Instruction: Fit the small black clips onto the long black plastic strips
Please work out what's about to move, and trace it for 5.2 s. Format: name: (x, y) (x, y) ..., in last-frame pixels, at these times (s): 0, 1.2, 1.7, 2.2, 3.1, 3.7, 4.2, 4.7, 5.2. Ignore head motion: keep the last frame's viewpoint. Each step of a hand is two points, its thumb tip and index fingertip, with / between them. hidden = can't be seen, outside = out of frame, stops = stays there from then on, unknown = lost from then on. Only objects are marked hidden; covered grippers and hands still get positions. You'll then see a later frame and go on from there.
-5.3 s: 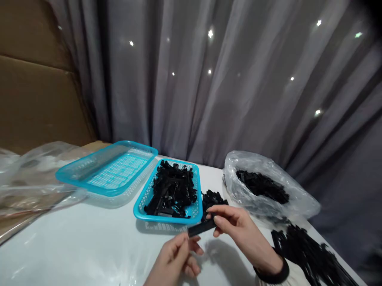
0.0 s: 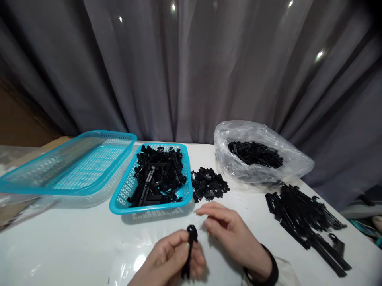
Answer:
long black plastic strip: hidden (189, 242) (189, 247) (192, 256) (192, 246) (187, 235) (188, 236) (186, 232) (187, 229)
small white gear: hidden (202, 227) (193, 244) (195, 253) (193, 245) (186, 235) (187, 235) (184, 231) (185, 228)
right hand: (206, 220)/(196, 216) (206, 223)/(202, 229) (195, 244)/(188, 241) (195, 257)/(190, 252) (199, 241)/(198, 235) (228, 198)/(225, 202) (228, 203)/(226, 206) (236, 194)/(231, 191) (226, 209)/(222, 200)

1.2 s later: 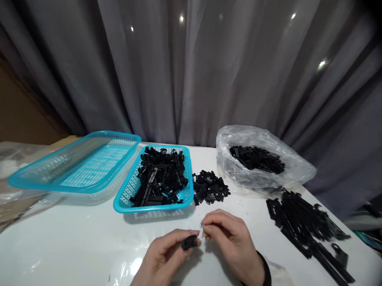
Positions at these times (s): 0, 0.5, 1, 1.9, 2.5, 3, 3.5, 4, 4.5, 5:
long black plastic strip: (189, 243) (189, 248) (192, 257) (192, 247) (188, 236) (189, 237) (187, 233) (187, 230) (186, 224) (197, 201)
small white gear: (202, 229) (194, 245) (195, 254) (194, 246) (187, 235) (188, 236) (185, 232) (186, 229) (185, 223) (196, 200)
left hand: (196, 242)/(200, 239) (196, 245)/(204, 247) (198, 251)/(210, 250) (195, 247)/(200, 252) (190, 240)/(195, 246) (191, 239)/(196, 247) (189, 237)/(192, 244) (189, 235)/(193, 242) (189, 229)/(192, 234) (201, 206)/(204, 205)
right hand: (207, 225)/(202, 230) (195, 245)/(189, 241) (195, 258)/(190, 252) (199, 243)/(198, 237) (229, 202)/(226, 205) (229, 206)/(227, 209) (237, 198)/(232, 195) (227, 212)/(223, 203) (226, 206)/(219, 201) (222, 195)/(219, 196)

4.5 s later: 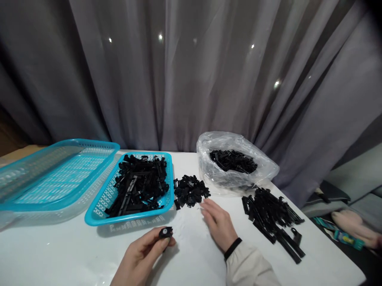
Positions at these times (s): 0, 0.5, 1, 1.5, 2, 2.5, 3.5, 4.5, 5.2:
long black plastic strip: (166, 232) (178, 208) (167, 198) (180, 226) (179, 231) (182, 237) (175, 220) (178, 225) (178, 226)
small white gear: (165, 231) (177, 207) (165, 198) (178, 225) (180, 229) (183, 235) (173, 219) (177, 223) hidden
small white gear: hidden hidden (207, 191) (188, 218) (185, 225) (186, 231) (177, 218) (180, 223) hidden
small black clip: hidden hidden hidden hidden hidden hidden (207, 195) (189, 215) (181, 224)
small blue basket of black parts: (135, 188) (135, 188) (134, 181) stops
left hand: (169, 236)/(172, 242) (181, 212)/(185, 212) (169, 203)/(173, 201) (182, 226)/(187, 231) (182, 231)/(191, 230) (183, 235)/(187, 243) (177, 222)/(180, 231) (180, 227)/(184, 235) (179, 228)/(186, 227)
right hand: (206, 211)/(201, 206) (204, 200)/(201, 202) (211, 193)/(206, 197) (189, 221)/(184, 218) (186, 230)/(180, 224) (188, 233)/(187, 229) (211, 197)/(208, 198) (192, 217)/(190, 216) (184, 230)/(182, 224)

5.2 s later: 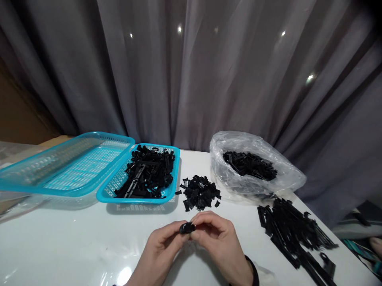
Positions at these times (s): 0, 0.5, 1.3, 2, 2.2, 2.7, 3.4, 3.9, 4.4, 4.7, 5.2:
long black plastic strip: (187, 229) (190, 228) (189, 233) (187, 230) (188, 229) (190, 230) (190, 231) (190, 229) (192, 221) stops
small black clip: (190, 227) (192, 226) (191, 231) (189, 228) (190, 229) (191, 229) (191, 230) (191, 228) (192, 234) (192, 237) (191, 233)
left hand: (188, 231)/(195, 231) (189, 235)/(199, 227) (188, 233)/(196, 243) (186, 228)/(190, 218) (186, 231)/(191, 221) (189, 233)/(197, 232) (191, 232)/(196, 247) (188, 231)/(195, 224) (184, 238)/(189, 235) (184, 240)/(190, 244) (187, 236)/(189, 243)
right hand: (193, 234)/(192, 228) (199, 232)/(194, 228) (192, 242)/(188, 231) (192, 235)/(188, 226) (193, 234)/(188, 227) (196, 229)/(189, 228) (195, 226)/(194, 231) (192, 231)/(193, 230) (197, 235)/(193, 235) (197, 239)/(195, 239) (195, 240)/(193, 234)

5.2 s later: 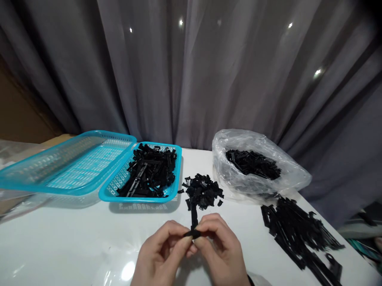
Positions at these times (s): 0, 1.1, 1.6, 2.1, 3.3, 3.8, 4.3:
long black plastic strip: (195, 222) (194, 239) (248, 178) hidden hidden hidden hidden
long black plastic strip: hidden hidden hidden (169, 177) (175, 221) (181, 233) (183, 232)
right hand: (199, 241)/(197, 235) (194, 242)/(189, 237) (250, 180)/(248, 175) (167, 178)/(166, 172) (184, 228)/(187, 226) (189, 250)/(191, 252) unknown

